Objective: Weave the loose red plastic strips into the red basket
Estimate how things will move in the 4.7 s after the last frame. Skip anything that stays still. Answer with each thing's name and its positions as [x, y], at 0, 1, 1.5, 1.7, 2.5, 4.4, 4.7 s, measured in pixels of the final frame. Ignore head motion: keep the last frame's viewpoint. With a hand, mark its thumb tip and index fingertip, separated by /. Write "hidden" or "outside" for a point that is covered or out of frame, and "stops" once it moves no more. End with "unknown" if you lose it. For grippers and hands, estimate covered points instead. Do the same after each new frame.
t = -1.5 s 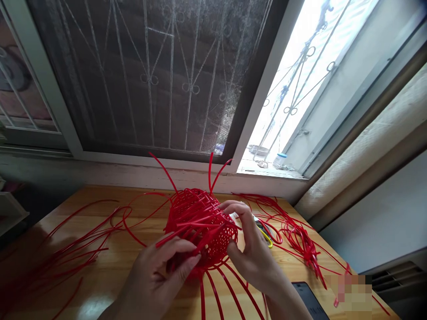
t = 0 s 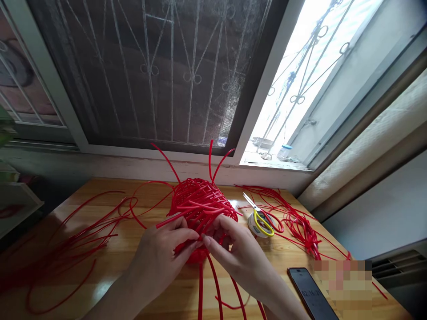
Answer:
left hand: [197, 239]/[200, 243] [189, 246]/[192, 248] [190, 248]/[192, 245] [189, 248]/[194, 245] [185, 243]/[192, 249] [179, 246]/[182, 249] [174, 248]/[180, 250]
right hand: [205, 236]/[206, 243] [213, 229]/[211, 243] [209, 233]/[203, 241] [207, 232]/[206, 244] [201, 236]/[203, 251] [199, 308]/[197, 289] [188, 294]/[191, 271]

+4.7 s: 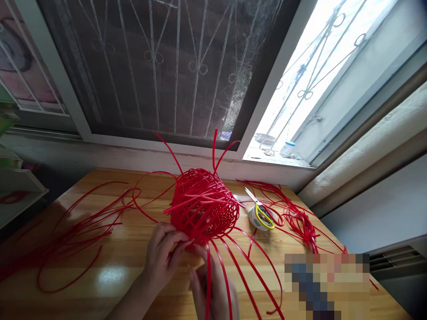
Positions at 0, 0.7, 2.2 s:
left hand: [180, 237]/[187, 239] [179, 237]/[193, 227] [200, 254]/[209, 250]
right hand: [195, 279]/[198, 259] [196, 252]/[195, 244] [203, 260]/[205, 252]

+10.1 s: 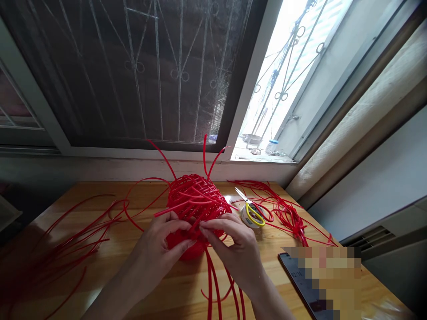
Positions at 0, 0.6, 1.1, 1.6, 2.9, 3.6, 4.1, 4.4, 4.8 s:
red woven plastic basket: [197, 214] [199, 214] [198, 217] [199, 217] [205, 216] [207, 213] [206, 213] stops
left hand: [191, 237]/[193, 232] [192, 237]/[198, 222] [174, 244]/[182, 230] [186, 246]/[186, 232] [162, 263]/[184, 264] [211, 225]/[222, 216] [203, 202]/[209, 192] [207, 217]/[216, 216] [210, 217]/[219, 215]
right hand: [205, 229]/[200, 229] [217, 223]/[222, 217] [216, 221]/[221, 219] [215, 227]/[217, 233] [228, 206]/[230, 213] [229, 204]/[230, 205] [226, 206]/[228, 209] [224, 194]/[225, 196] [222, 193]/[224, 196]

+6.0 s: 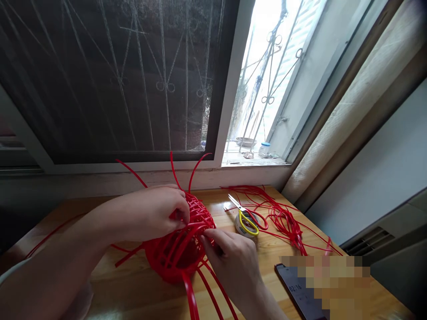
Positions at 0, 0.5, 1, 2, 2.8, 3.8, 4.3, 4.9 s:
red woven plastic basket: [179, 237] [180, 237] [180, 238] [180, 233] [180, 233] [181, 232] [157, 251] [168, 259]
right hand: [206, 235]/[204, 244] [210, 233]/[204, 239] [207, 232]/[204, 222] [215, 232]/[209, 234] [201, 243]/[207, 247] [219, 235]/[205, 230] [200, 254]/[193, 254] [216, 232]/[205, 233]

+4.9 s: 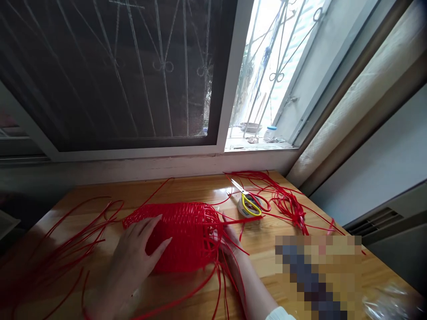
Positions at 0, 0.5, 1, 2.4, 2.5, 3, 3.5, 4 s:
left hand: [167, 238]/[161, 217] [227, 213]/[228, 218] [214, 217]/[196, 217] [220, 214]/[209, 217] [221, 211]/[209, 216] [220, 212]/[208, 216] [221, 218]/[212, 221] [203, 223]/[214, 209]
right hand: [219, 214]/[208, 214] [222, 213]/[209, 212] [217, 217]/[206, 209] [220, 239]/[218, 237] [219, 237]/[219, 235] [216, 235]/[217, 237] [215, 239]/[215, 240] [221, 240]/[219, 241]

